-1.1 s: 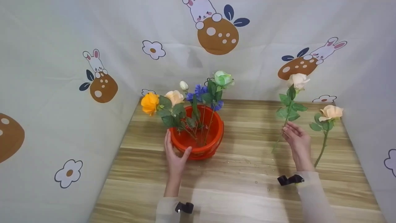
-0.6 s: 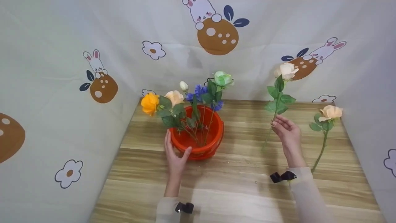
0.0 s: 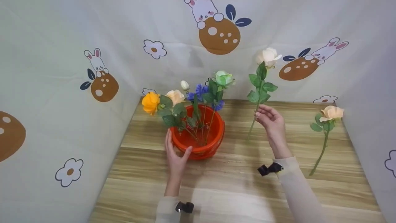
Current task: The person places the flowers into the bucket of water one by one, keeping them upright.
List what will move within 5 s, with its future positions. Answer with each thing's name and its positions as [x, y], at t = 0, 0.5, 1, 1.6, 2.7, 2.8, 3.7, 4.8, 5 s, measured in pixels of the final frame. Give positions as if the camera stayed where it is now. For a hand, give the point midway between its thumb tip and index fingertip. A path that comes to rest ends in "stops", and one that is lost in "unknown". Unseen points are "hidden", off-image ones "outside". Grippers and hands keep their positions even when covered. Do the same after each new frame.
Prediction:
cream-white rose: [260, 88] [233, 83] [209, 93] [191, 106] [192, 113] stops
right hand: [255, 112] [230, 109] [206, 115] [195, 127] [206, 119] [213, 118] [302, 124] [323, 142] [321, 144]

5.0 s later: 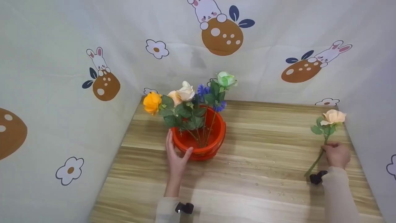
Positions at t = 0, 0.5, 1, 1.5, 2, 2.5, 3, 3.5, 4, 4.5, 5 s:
peach rose: [327, 138] [328, 137] [327, 138] [325, 130] [317, 120] [298, 106] [274, 96] [249, 86] [235, 93] [224, 106] [221, 111]
right hand: [322, 147] [321, 150] [319, 147] [318, 137] [311, 128] [289, 118] [268, 109] [244, 98] [227, 104] [218, 119] [218, 123]

